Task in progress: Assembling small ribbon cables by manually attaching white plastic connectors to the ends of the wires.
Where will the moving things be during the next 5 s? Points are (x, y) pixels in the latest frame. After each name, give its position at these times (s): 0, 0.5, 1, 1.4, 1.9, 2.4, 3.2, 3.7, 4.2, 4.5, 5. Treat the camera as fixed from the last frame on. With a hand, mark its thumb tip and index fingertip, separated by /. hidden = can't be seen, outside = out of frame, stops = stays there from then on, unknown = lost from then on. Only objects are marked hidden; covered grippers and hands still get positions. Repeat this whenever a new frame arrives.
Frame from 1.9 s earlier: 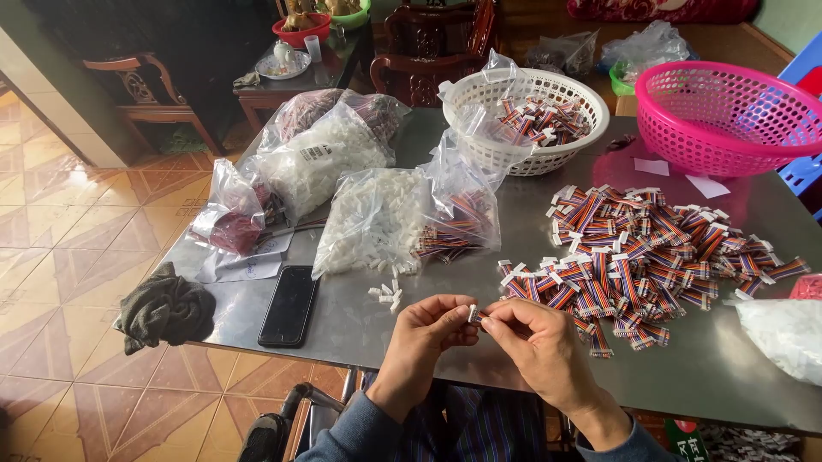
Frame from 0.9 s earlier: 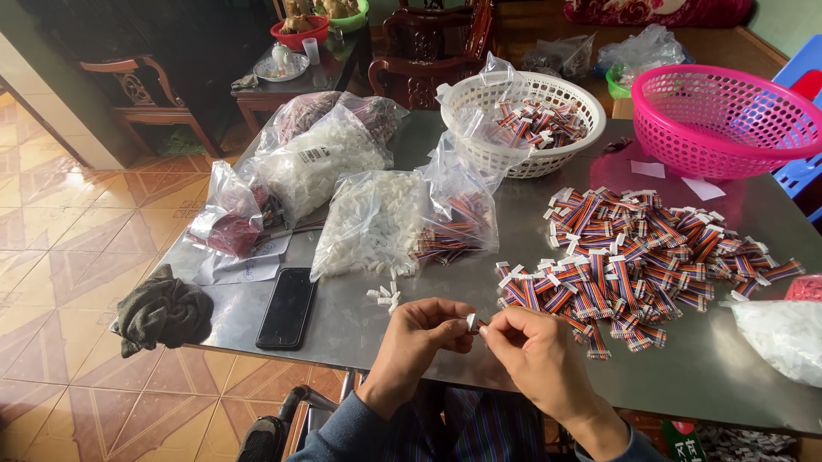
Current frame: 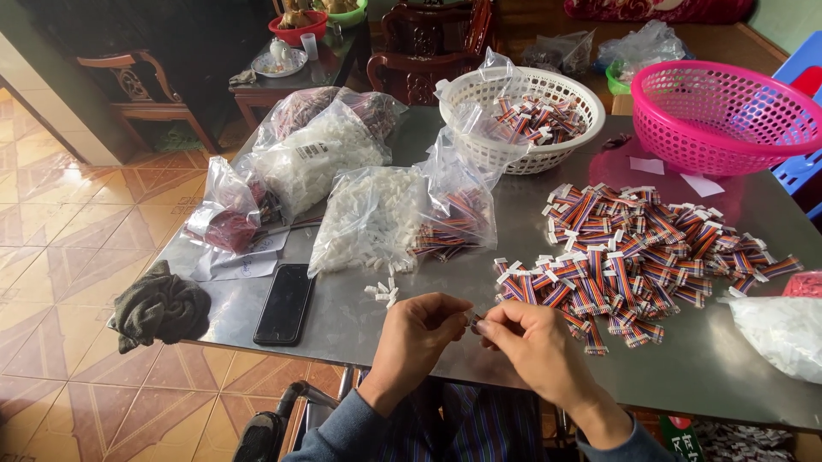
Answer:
striped ribbon cable: (479, 320) (479, 316) (478, 320) (470, 318) (469, 323) (464, 321) (524, 293) hidden hidden hidden hidden
striped ribbon cable: hidden hidden hidden hidden hidden hidden hidden (484, 299) (479, 312) (479, 316) (478, 339)
left hand: (465, 319)/(473, 312) (465, 313)/(472, 309) (466, 317)/(473, 313) (457, 315)/(469, 311) (467, 311)/(464, 331) (458, 303)/(457, 327) (435, 245)/(434, 247) (485, 328)/(470, 336) (476, 335)/(461, 311) (481, 345)/(467, 311) (475, 321)/(460, 312)
right hand: (479, 326)/(484, 344) (480, 322)/(486, 337) (475, 326)/(476, 338) (470, 328)/(471, 321) (469, 323)/(470, 340) (461, 320)/(467, 343) (517, 297)/(522, 299) (474, 309)/(483, 325) (465, 325)/(468, 335) (470, 319)/(472, 329) (466, 321)/(467, 334)

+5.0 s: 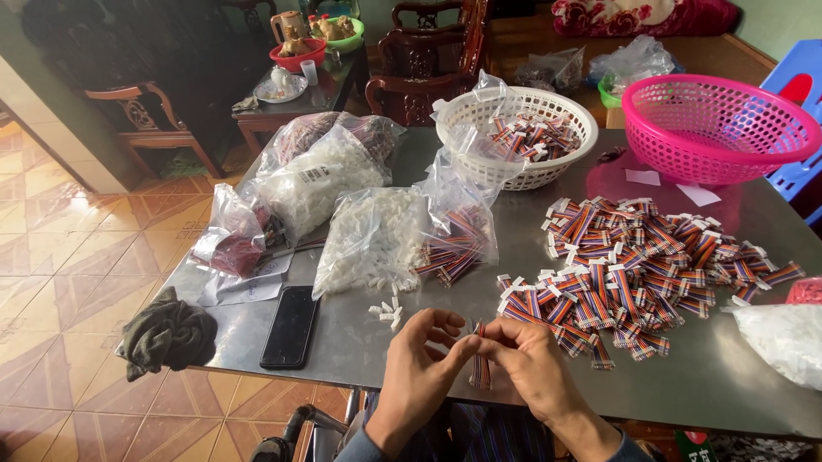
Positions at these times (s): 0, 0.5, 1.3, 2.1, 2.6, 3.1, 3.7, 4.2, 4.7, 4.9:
striped ribbon cable: (480, 357) (479, 365) (484, 375) (478, 346) (461, 359) (481, 335) stops
left hand: (477, 339)/(462, 331) (476, 337)/(470, 341) (488, 344)/(472, 349) (475, 331)/(470, 343) (456, 347)/(454, 363) (402, 325)/(394, 330) (462, 324)/(466, 316) stops
right hand: (468, 340)/(470, 352) (468, 348)/(466, 360) (469, 355)/(472, 369) (477, 344)/(476, 354) (458, 359)/(454, 372) (478, 338)/(486, 356) (486, 337)/(483, 350) stops

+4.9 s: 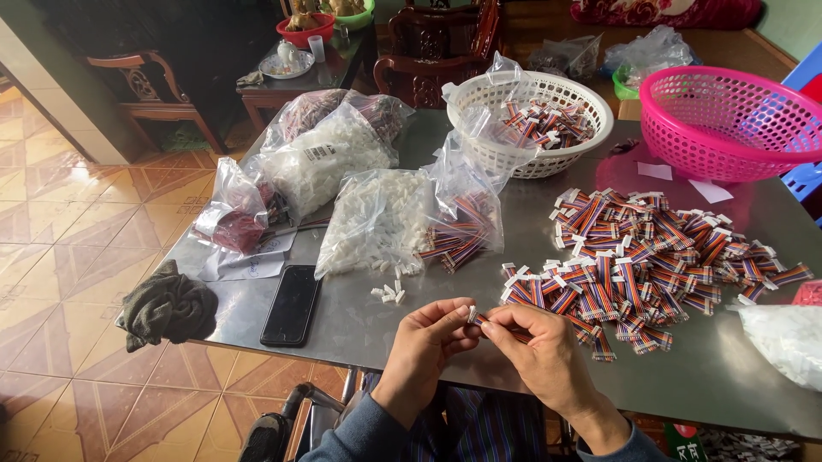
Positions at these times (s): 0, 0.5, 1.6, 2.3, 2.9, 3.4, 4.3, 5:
right hand: (484, 327)/(484, 337) (487, 327)/(490, 344) (489, 330)/(490, 346) (487, 326)/(499, 350) (487, 320)/(490, 339) (483, 324)/(490, 337) (482, 319)/(483, 331) (480, 319)/(488, 326)

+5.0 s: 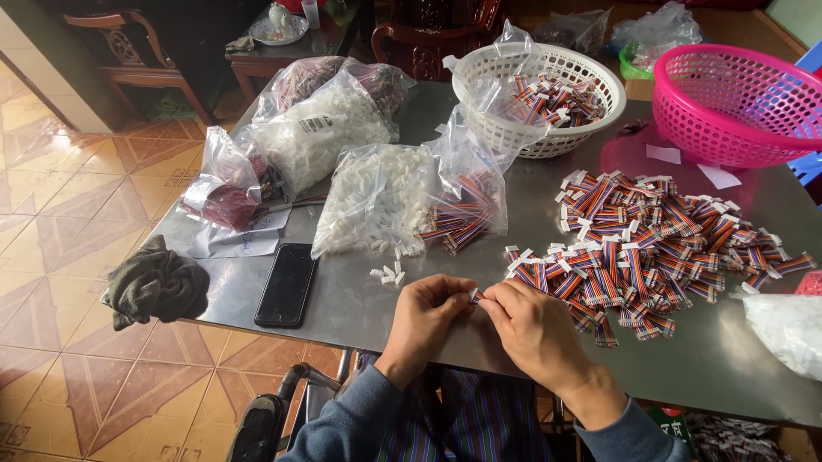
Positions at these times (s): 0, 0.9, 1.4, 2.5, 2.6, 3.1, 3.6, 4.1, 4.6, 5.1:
striped ribbon cable: (482, 298) (471, 300) (476, 304) (529, 296) (526, 299) hidden hidden hidden hidden hidden
white plastic connector: (474, 295) (463, 308) hidden (513, 286) (511, 289) hidden hidden hidden hidden hidden
striped ribbon cable: hidden hidden hidden (467, 252) (477, 255) (491, 289) (489, 299) (488, 332) (494, 354) (468, 317)
left hand: (467, 294)/(476, 288) (464, 282)/(459, 306) (472, 290)/(467, 309) (456, 264)/(459, 242) (471, 280)/(463, 258) (489, 309)/(468, 276) (490, 323)/(471, 282) (485, 313)/(477, 298) (493, 314)/(480, 318) (462, 305)/(454, 324)
right hand: (483, 301)/(491, 308) (469, 306)/(469, 317) (470, 310)/(466, 323) (531, 279)/(542, 289) (528, 272)/(537, 281) (480, 308)/(471, 309) (475, 312)/(476, 319) (475, 312)/(474, 316) (470, 326)/(490, 343) (467, 317)/(463, 328)

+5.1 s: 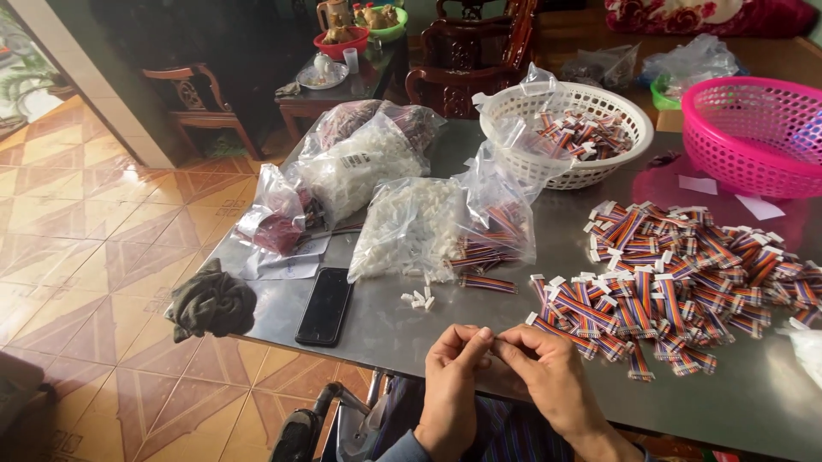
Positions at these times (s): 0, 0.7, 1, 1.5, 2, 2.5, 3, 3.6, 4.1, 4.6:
striped ribbon cable: (495, 344) (517, 328) (517, 328) (510, 326) stops
left hand: (489, 332)/(480, 350) (451, 319)/(450, 317) (499, 327)/(491, 316) (492, 317)/(504, 307) (495, 320)/(506, 311) (501, 324)/(512, 318) (498, 331)/(508, 323) stops
right hand: (493, 344)/(489, 355) (513, 329)/(517, 348) (515, 329)/(510, 340) (515, 333)/(512, 342) (514, 334)/(515, 344) (513, 334)/(515, 355) (515, 337)/(519, 354) (511, 332)/(509, 349) (509, 333)/(512, 347) (505, 341)/(505, 352)

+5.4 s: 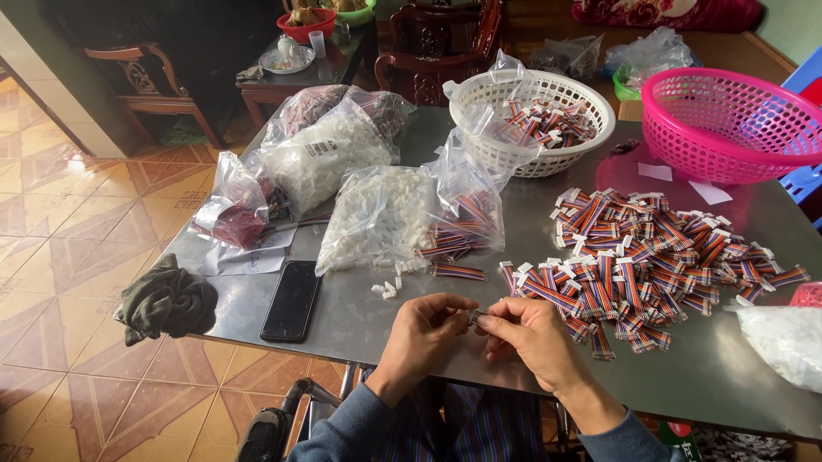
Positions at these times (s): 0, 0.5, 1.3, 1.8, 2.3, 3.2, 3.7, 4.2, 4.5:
striped ribbon cable: (482, 320) (476, 316) (491, 333) (493, 334) (489, 336) (505, 328) (539, 314) (533, 301) hidden
white plastic connector: (471, 317) (469, 318) (467, 320) (467, 319) (469, 326) (488, 304) (520, 283) (517, 297) hidden
striped ribbon cable: (459, 272) (459, 272) (459, 272) (459, 272) (459, 272) (459, 272) (471, 280) (476, 276) (495, 300)
left hand: (468, 314)/(478, 310) (466, 304)/(467, 322) (463, 302)/(460, 321) (466, 299)/(464, 319) (470, 303)/(462, 325) (471, 300)/(473, 298) (444, 288)/(451, 290) (467, 294)/(472, 295) (491, 319)/(472, 289)
right hand: (477, 321)/(476, 328) (476, 319)/(474, 336) (473, 320)/(474, 326) (475, 320)/(477, 334) (476, 316)/(477, 335) (487, 315)/(489, 336) (526, 297)/(526, 306) (517, 306)/(523, 288) (480, 317)/(478, 325)

